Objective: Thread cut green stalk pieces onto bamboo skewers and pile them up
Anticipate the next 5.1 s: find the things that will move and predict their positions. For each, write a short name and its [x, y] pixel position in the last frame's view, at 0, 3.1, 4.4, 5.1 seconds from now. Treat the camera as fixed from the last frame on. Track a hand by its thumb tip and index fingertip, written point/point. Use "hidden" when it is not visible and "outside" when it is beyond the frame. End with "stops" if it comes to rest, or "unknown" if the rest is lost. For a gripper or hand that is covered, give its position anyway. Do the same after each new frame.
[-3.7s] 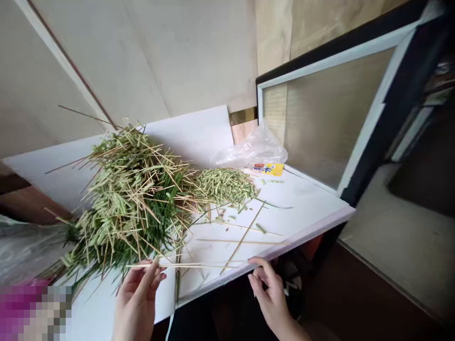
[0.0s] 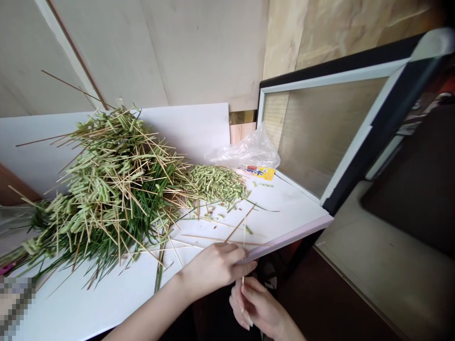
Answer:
thin bamboo skewer: [244, 254] hidden [227, 245] [252, 245]
left hand: [243, 267]/[253, 264] [189, 222]/[187, 218] [199, 229]/[201, 228] [215, 205]/[221, 205]

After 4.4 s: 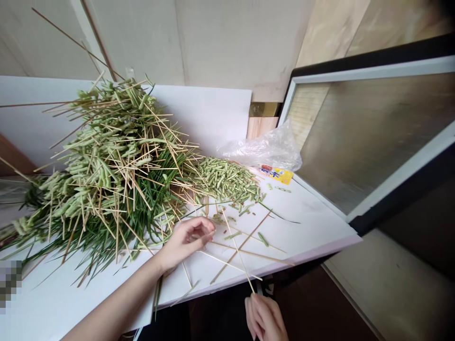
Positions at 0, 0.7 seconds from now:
thin bamboo skewer: [239, 253] [269, 259]
left hand: [213, 234]/[214, 232] [227, 205]/[233, 205]
right hand: [255, 292]/[260, 327] [273, 283]/[270, 311]

